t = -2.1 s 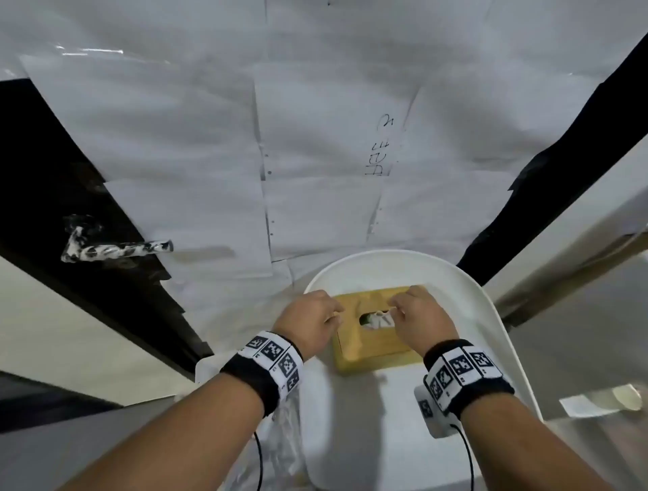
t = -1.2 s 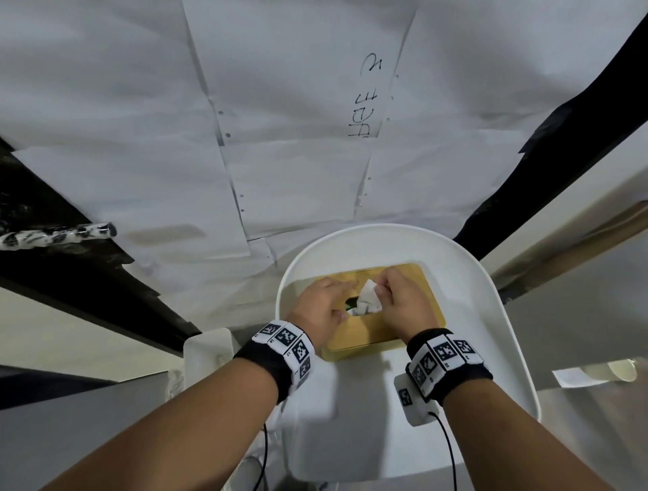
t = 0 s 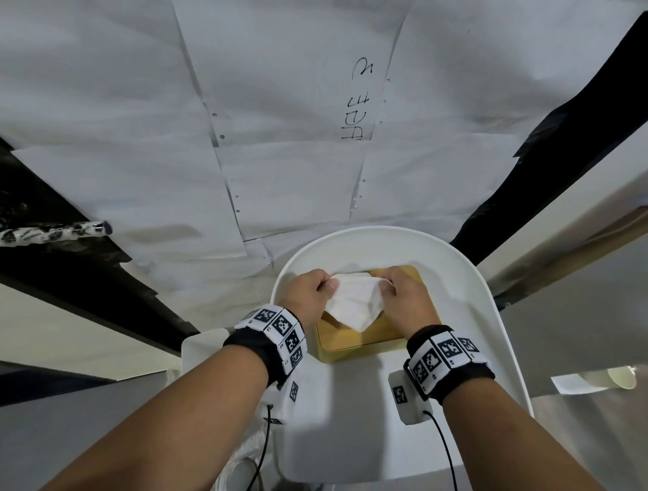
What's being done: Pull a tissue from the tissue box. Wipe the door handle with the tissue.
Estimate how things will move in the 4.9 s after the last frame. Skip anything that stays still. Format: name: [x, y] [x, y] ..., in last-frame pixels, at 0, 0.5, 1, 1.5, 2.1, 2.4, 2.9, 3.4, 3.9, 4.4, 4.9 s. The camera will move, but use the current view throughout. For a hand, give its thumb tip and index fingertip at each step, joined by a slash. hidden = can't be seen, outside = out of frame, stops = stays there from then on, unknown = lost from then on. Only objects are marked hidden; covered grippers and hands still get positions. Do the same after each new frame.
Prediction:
white tissue: [356, 300] [354, 297] [349, 292] [328, 305] [290, 305] [248, 311] [105, 320] [25, 329] [21, 295] [14, 304] [11, 280]
left hand: [333, 277]/[331, 289] [346, 308]/[346, 307] [348, 303]/[341, 301] [326, 287]/[326, 302] [237, 281]/[251, 266] [204, 260]/[213, 288] [56, 274]/[66, 286] outside/[4, 301] outside outside outside
right hand: [388, 282]/[378, 276] [377, 278]/[369, 267] [368, 291]/[348, 266] [335, 285]/[326, 261] [337, 280]/[321, 285] [284, 275]/[279, 292] [137, 283]/[151, 296] [39, 281]/[44, 299] [41, 266]/[76, 262] [37, 274]/[62, 284] [16, 291]/[21, 278]

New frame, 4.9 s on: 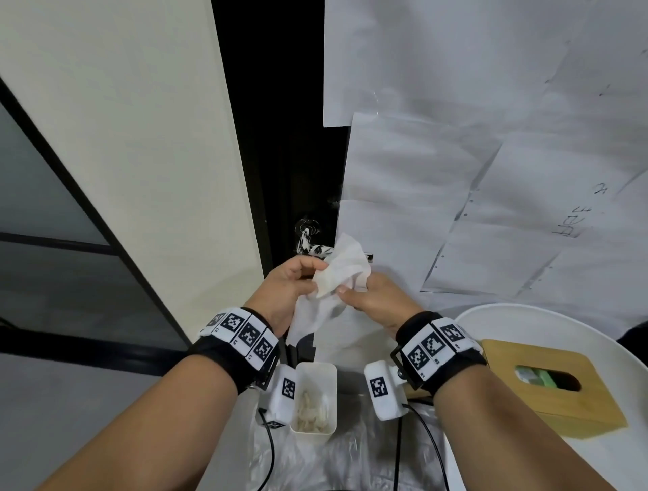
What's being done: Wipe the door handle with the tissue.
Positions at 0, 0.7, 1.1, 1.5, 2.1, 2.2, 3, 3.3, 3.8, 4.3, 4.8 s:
white tissue: [334, 278] [337, 303] [325, 291] [354, 290] [344, 277] [343, 276] [341, 267] [344, 267] [342, 267] [340, 271] [345, 271]
left hand: [314, 293]/[327, 273] [290, 281]/[308, 282] [304, 271]/[307, 263] [274, 236]/[260, 221] [271, 210]/[251, 225] stops
right hand: [337, 286]/[333, 278] [362, 293]/[350, 285] [350, 272]/[339, 278] [376, 263]/[358, 265] [355, 259]/[354, 252] [354, 260]/[356, 252] [368, 262]/[356, 261] [367, 258]/[357, 257] [375, 264]/[356, 260] [368, 269]/[350, 260] [374, 270]/[354, 259]

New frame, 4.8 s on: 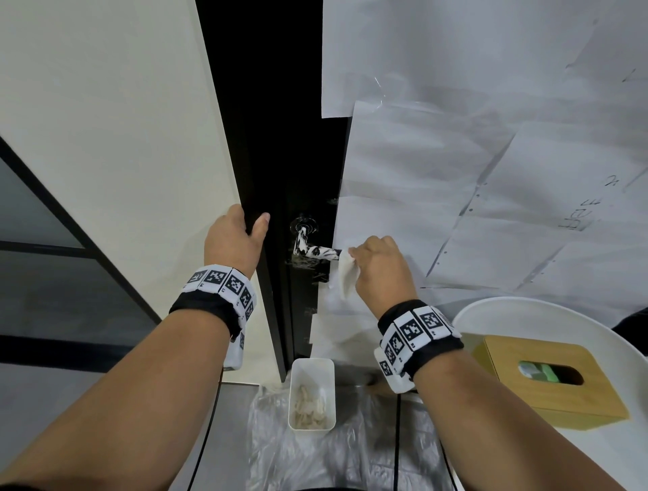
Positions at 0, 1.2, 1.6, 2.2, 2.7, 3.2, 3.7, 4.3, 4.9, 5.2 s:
white tissue: [346, 273] [351, 266] [360, 256] [349, 256] [350, 252] [343, 253] [331, 256] [337, 290] [324, 278] [328, 282]
right hand: [377, 272]/[355, 260] [368, 267]/[365, 280] [383, 250]/[374, 243] [377, 265]/[369, 269] [372, 253]/[367, 265] [365, 253]/[354, 251] [352, 257]/[339, 257] [357, 298]/[344, 288] [336, 285]/[330, 273] [341, 279]/[334, 278]

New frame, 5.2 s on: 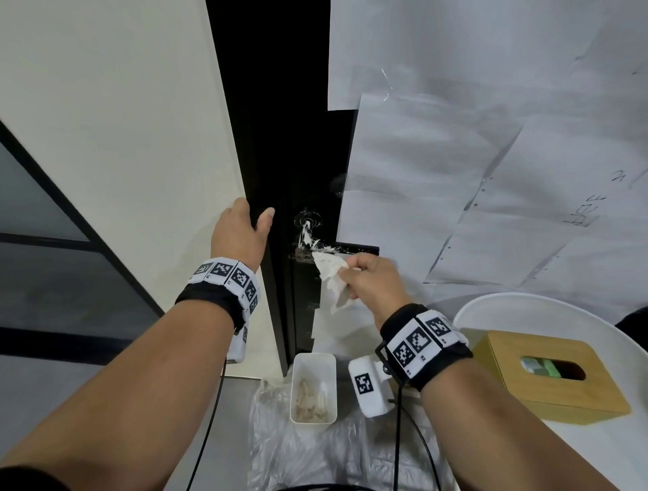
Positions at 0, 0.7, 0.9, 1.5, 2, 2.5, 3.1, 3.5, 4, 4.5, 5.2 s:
white tissue: [332, 275] [319, 250] [338, 248] [334, 254] [346, 251] [335, 251] [310, 248] [303, 251] [316, 257] [330, 259] [338, 273]
left hand: [267, 208]/[247, 224] [267, 208]/[248, 224] [267, 208]/[249, 223] [268, 209]/[248, 223] [267, 209]/[248, 223] [271, 208]/[246, 229] [270, 219]/[271, 217] [297, 249]/[293, 246] [294, 238]/[291, 250] [304, 249]/[295, 265] [318, 264]/[321, 241]
right hand: [345, 272]/[338, 271] [338, 254]/[328, 242] [361, 250]/[348, 240] [357, 251]/[339, 246] [372, 250]/[353, 243] [352, 251]/[339, 247] [332, 245]/[315, 236] [320, 252]/[309, 228] [344, 244]/[339, 249] [374, 240]/[366, 241] [373, 239]/[359, 240]

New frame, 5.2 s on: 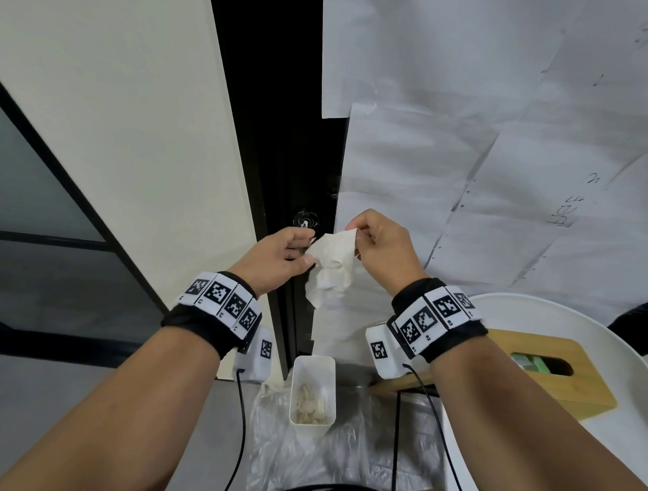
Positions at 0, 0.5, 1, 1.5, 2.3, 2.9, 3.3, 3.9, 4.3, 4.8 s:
white tissue: [331, 265] [326, 265] [325, 252] [317, 255] [309, 252] [308, 267] [323, 276] [320, 264] [323, 254] [332, 250]
left hand: [313, 257]/[316, 237] [312, 240]/[310, 230] [325, 261]/[311, 232] [309, 235]/[310, 232] [281, 247]/[289, 213] [310, 241]/[323, 217] [300, 262]/[312, 255] [318, 251]/[323, 259] [309, 237]/[321, 241] [320, 236]/[326, 234]
right hand: [363, 234]/[350, 234] [375, 244]/[349, 239] [353, 227]/[348, 237] [349, 232]/[350, 252] [376, 238]/[362, 231] [320, 290]/[322, 263] [353, 257]/[347, 251] [321, 272]/[322, 264] [370, 255]/[355, 240] [370, 260]/[354, 246]

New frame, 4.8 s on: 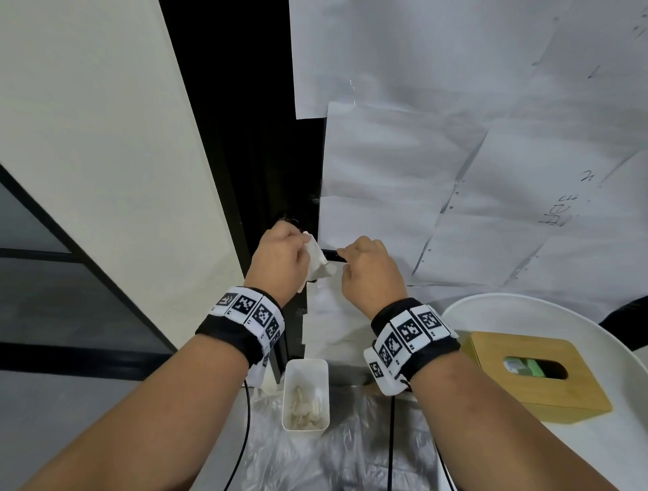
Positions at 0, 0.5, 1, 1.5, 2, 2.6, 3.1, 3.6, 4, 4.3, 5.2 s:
white tissue: [315, 259] [317, 257] [292, 251] [286, 248] [286, 252] [284, 255] [276, 272] [295, 263] [264, 223] [281, 228] [289, 225]
left hand: [301, 245]/[308, 241] [314, 262]/[310, 257] [275, 253]/[287, 237] [279, 249]/[283, 240] [286, 246]/[294, 249] [280, 248]/[284, 250] [268, 272]/[274, 268] [298, 264]/[304, 264] [262, 235]/[262, 225] [269, 242]/[283, 227] [291, 223]/[278, 244]

